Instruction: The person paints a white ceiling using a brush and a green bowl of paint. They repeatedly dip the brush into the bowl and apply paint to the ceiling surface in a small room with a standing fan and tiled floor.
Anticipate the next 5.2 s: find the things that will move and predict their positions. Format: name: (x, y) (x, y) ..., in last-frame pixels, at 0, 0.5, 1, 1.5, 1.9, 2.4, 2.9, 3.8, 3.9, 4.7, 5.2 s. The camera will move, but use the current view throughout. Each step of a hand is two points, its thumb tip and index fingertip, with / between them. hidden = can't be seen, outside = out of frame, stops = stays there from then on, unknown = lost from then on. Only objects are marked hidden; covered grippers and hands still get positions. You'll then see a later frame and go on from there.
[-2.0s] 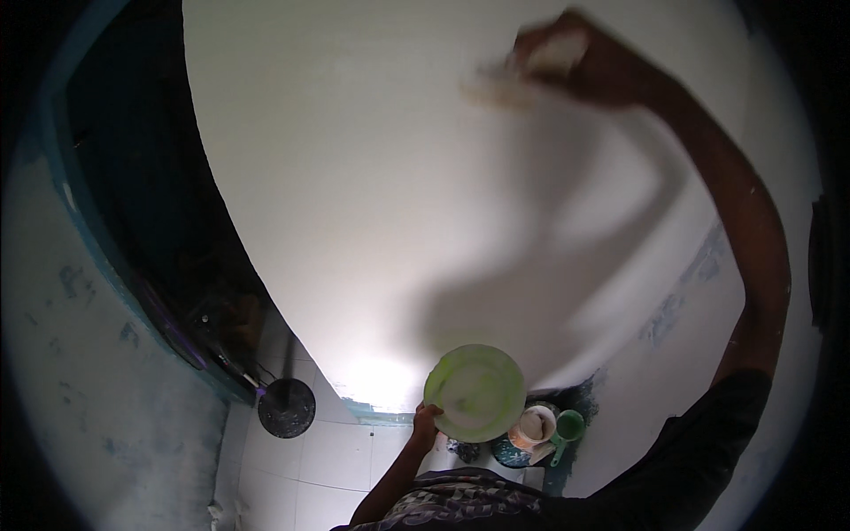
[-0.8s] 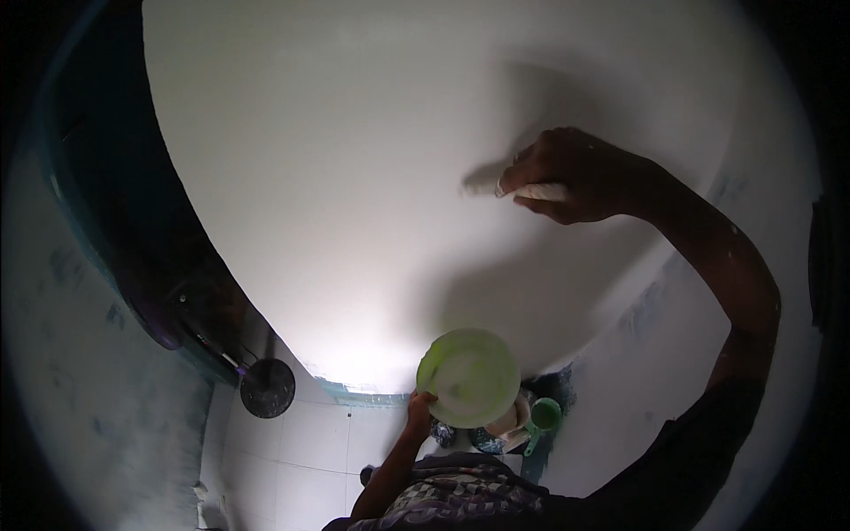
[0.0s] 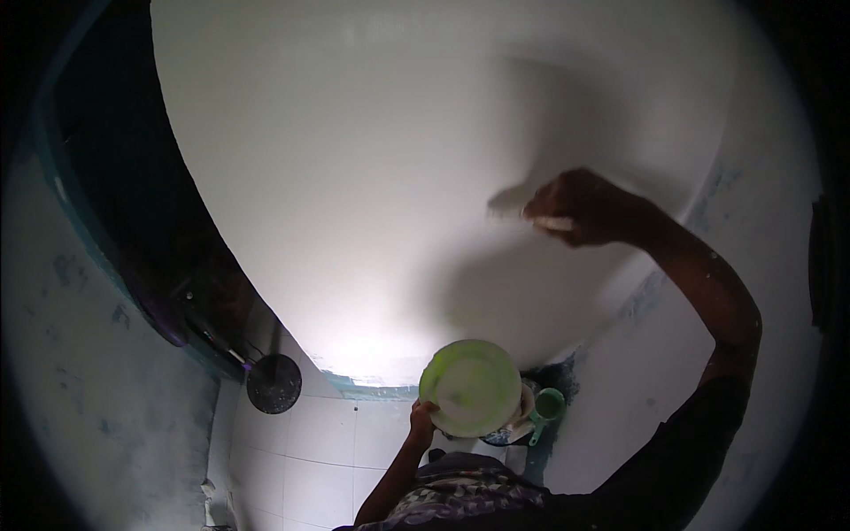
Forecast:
green plastic paint bowl: (470, 388) (468, 392) (475, 387) (481, 389) (486, 390) (495, 380) (479, 385) (502, 391) (512, 392) (514, 382) (502, 386)
paintbrush with pale handle: (529, 219) (552, 71) (548, 97) (539, 142) outside outside (552, 171) (593, 271) (609, 200) (583, 236) (616, 137)
left hand: (435, 406)/(438, 394) (434, 411)/(437, 400) (439, 408)/(443, 394) (442, 413)/(446, 397) (444, 414)/(447, 400) (457, 407)/(458, 393) (444, 409)/(444, 396) (465, 414)/(470, 403) (474, 411)/(479, 399) (484, 402)/(485, 389) (473, 407)/(472, 394)
right hand: (547, 223)/(534, 217) (570, 96)/(557, 82) outside (564, 163)/(546, 150) outside outside (588, 195)/(571, 174) (619, 284)/(608, 279) (626, 217)/(615, 206) (601, 241)/(592, 232) (622, 159)/(615, 145)

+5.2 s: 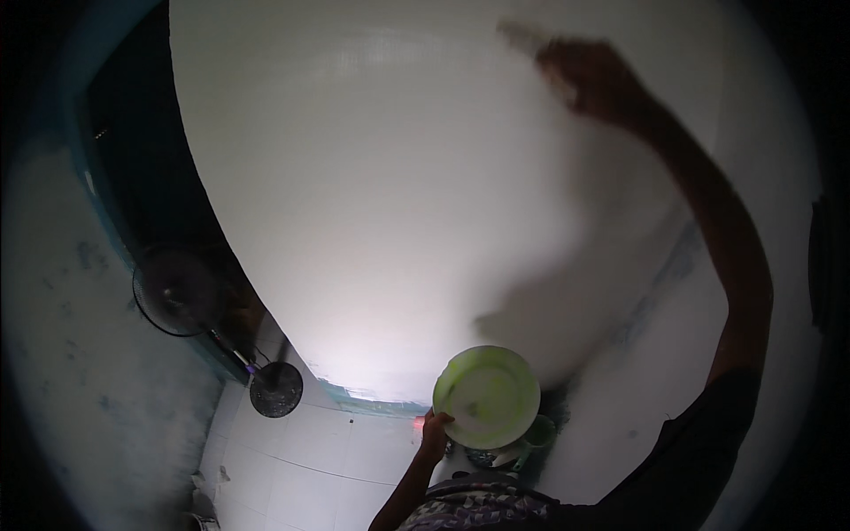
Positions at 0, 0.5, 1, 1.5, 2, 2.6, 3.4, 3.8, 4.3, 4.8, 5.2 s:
green plastic paint bowl: (486, 397) (472, 393) (457, 395) (457, 390) (447, 388) (433, 385) (436, 384) (431, 381) (432, 377) (418, 379) (424, 382)
paintbrush with pale handle: (542, 57) (662, 46) (508, 209) (502, 200) (467, 109) (417, 12) (389, 111) (380, 149) (349, 68) outside (350, 117)
left hand: (448, 418)/(451, 404) (435, 419)/(439, 400) (413, 419)/(420, 400) (414, 411)/(421, 394) (404, 406)/(407, 388) (391, 403)/(393, 386) (392, 397)/(395, 380) (386, 398)/(389, 380) (384, 394)/(387, 376) (374, 394)/(378, 377) (378, 397)/(383, 380)
right hand: (561, 83)/(542, 66) (644, 40)/(642, 23) (528, 222)/(513, 211) (513, 252)/(507, 242) outside (440, 1)/outside outside (394, 183)/(378, 171) outside outside (374, 137)/(351, 134)

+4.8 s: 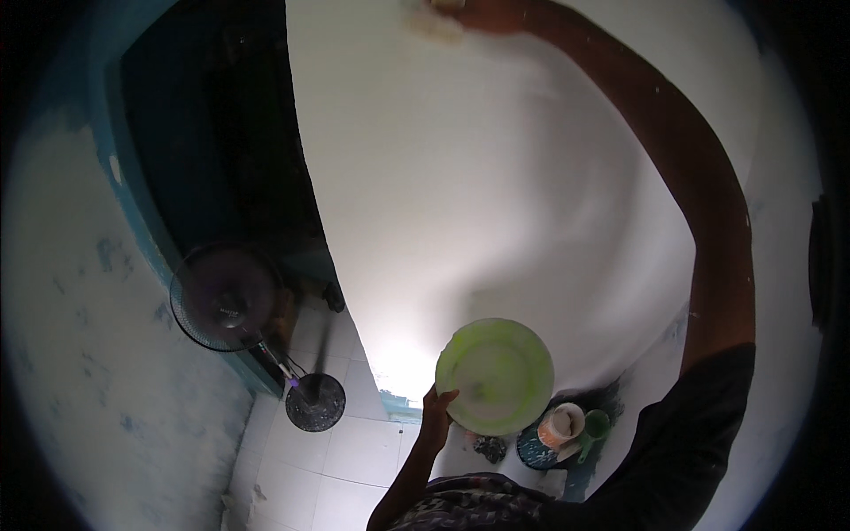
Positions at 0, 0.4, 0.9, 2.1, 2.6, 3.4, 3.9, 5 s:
green plastic paint bowl: (494, 377) (499, 380) (524, 378) (520, 370) (514, 375) (519, 383) (527, 369) (537, 373)
paintbrush with pale handle: (436, 16) (465, 139) hidden (466, 32) (501, 126) (549, 121) outside hidden
left hand: (454, 391)/(455, 376) (457, 394)/(459, 379) (480, 387)/(487, 372) (471, 381)/(480, 367) (464, 387)/(473, 373) (467, 390)/(478, 376) (465, 379)/(478, 361) (475, 385)/(490, 369)
right hand: (445, 14)/(435, 7) (487, 159)/(466, 154) outside (485, 36)/(469, 29) (539, 139)/(511, 136) (574, 136)/(557, 124) outside unknown

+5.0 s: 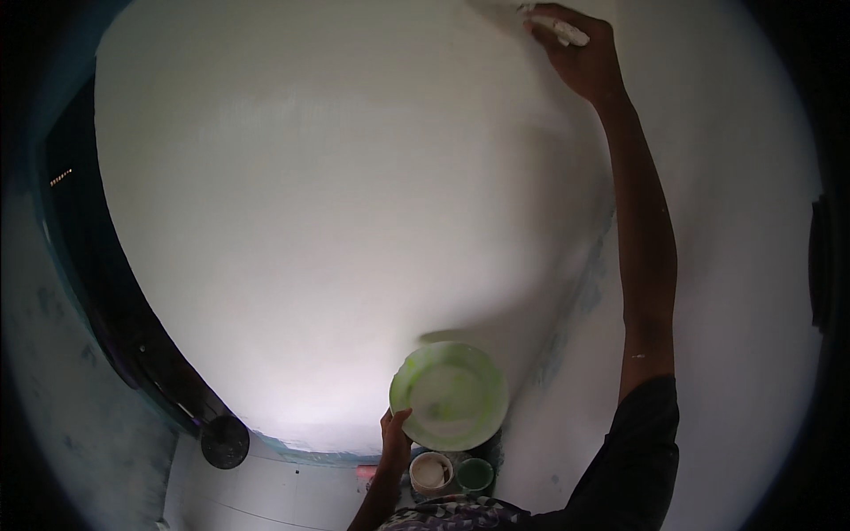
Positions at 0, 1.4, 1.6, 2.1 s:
green plastic paint bowl: (449, 396) (444, 405) (444, 406) (436, 408)
paintbrush with pale handle: (538, 19) (512, 194) (470, 197) (501, 201)
left hand: (406, 410)/(411, 398) (409, 418)/(413, 409) (409, 419)/(413, 410) (404, 423)/(406, 415)
right hand: (532, 29)/(529, 17) (517, 228)/(516, 213) (478, 232)/(470, 216) (504, 221)/(500, 210)

